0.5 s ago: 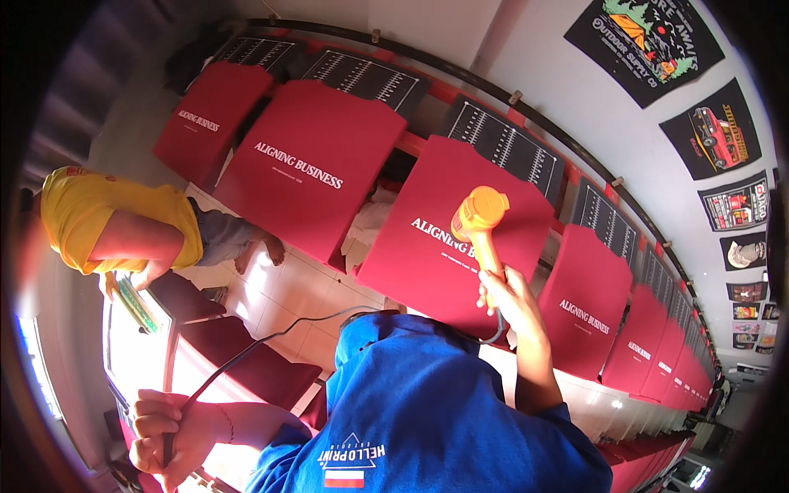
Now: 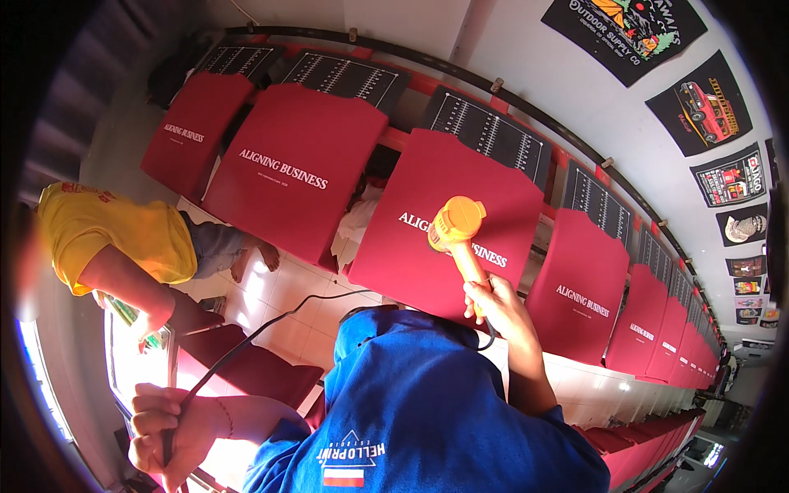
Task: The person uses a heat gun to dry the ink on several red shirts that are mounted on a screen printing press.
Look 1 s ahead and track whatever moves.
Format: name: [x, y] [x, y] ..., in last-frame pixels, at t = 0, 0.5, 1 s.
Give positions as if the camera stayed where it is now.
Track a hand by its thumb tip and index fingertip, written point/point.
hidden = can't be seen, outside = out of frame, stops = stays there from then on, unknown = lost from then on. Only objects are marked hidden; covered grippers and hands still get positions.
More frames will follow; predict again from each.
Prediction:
yellow heat gun: [461, 243] [479, 252] [501, 262]
black power cord: [234, 351] [238, 360] [249, 358]
left hand: [177, 492]/[140, 437] [172, 487]/[137, 431] [192, 488]/[152, 422]
right hand: [469, 284]/[469, 290] [486, 290]/[487, 296] [509, 297]/[507, 302]

